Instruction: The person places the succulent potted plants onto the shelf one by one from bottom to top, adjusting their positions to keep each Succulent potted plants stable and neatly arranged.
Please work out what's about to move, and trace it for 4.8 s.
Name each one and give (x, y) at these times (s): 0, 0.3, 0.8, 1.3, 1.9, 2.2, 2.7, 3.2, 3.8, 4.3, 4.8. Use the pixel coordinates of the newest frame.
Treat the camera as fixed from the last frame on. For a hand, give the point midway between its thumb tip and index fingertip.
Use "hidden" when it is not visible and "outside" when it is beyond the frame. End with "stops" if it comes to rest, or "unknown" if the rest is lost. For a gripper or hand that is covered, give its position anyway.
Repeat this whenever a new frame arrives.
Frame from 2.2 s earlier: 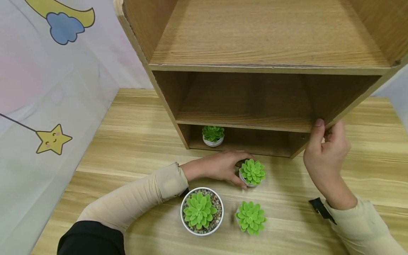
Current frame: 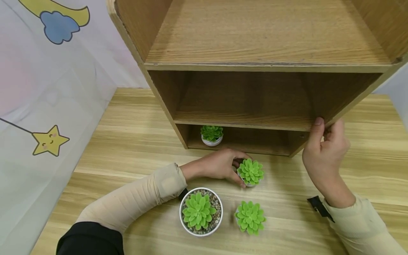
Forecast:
small succulent in white pot: (250, 174) (250, 172) (251, 171) (254, 169) (253, 164) (254, 162) (255, 159) (256, 158) (256, 152) (256, 149) (255, 145)
left hand: (245, 174) (244, 173) (245, 171) (249, 170) (248, 165) (249, 163) (250, 160) (250, 160) (250, 155) (248, 150) (247, 146)

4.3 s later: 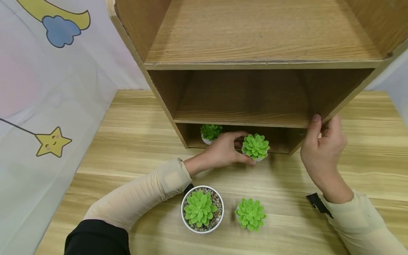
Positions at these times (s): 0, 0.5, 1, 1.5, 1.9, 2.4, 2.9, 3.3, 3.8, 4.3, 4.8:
small succulent in white pot: (256, 147) (254, 143) (257, 141) (258, 141) (259, 140) stops
left hand: (248, 148) (247, 144) (249, 141) (251, 139) (252, 138) (253, 134) stops

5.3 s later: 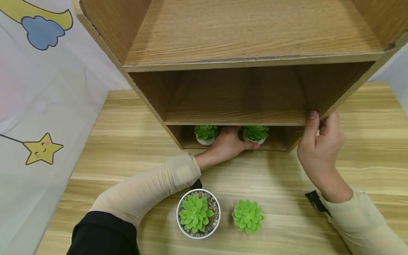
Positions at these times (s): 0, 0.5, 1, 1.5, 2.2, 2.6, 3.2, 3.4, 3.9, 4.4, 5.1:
left hand: (250, 129) (250, 129) (251, 129) (250, 130) (250, 132) (249, 133) (246, 136) (245, 138) (243, 144) (240, 151) (235, 154)

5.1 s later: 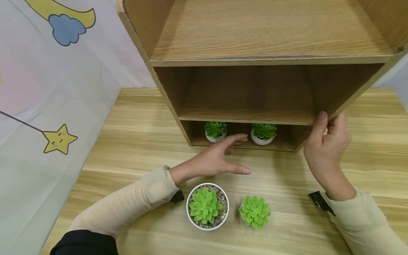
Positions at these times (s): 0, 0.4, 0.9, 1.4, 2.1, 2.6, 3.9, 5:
left hand: (244, 152) (232, 155) (222, 156) (214, 155) (199, 162) (197, 172) (198, 189) (203, 199)

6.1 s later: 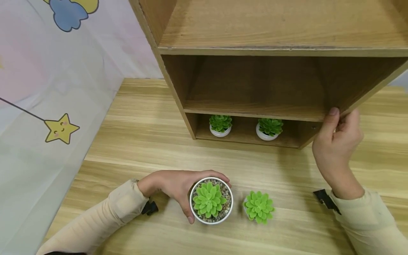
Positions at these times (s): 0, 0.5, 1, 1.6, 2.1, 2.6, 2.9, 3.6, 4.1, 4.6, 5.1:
succulent in large white pot with pebbles: (211, 200) (211, 201) (212, 199) (213, 198) (214, 194) (215, 191) (214, 189) (217, 184) (217, 178) (217, 173) (217, 170)
left hand: (207, 200) (207, 201) (208, 199) (208, 199) (210, 195) (212, 192) (211, 189) (213, 184) (213, 179) (213, 173) (214, 171)

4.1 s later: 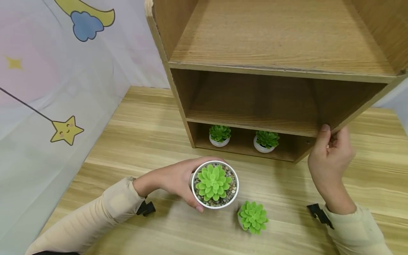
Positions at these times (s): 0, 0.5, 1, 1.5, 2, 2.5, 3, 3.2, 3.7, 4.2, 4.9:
succulent in large white pot with pebbles: (215, 184) (215, 179) (215, 176) (219, 174) (223, 171) (224, 169) (223, 164) (225, 163) (228, 160) (231, 157) (229, 151)
left hand: (211, 185) (211, 179) (212, 177) (215, 175) (218, 171) (220, 169) (219, 166) (221, 166) (224, 163) (228, 160) (226, 155)

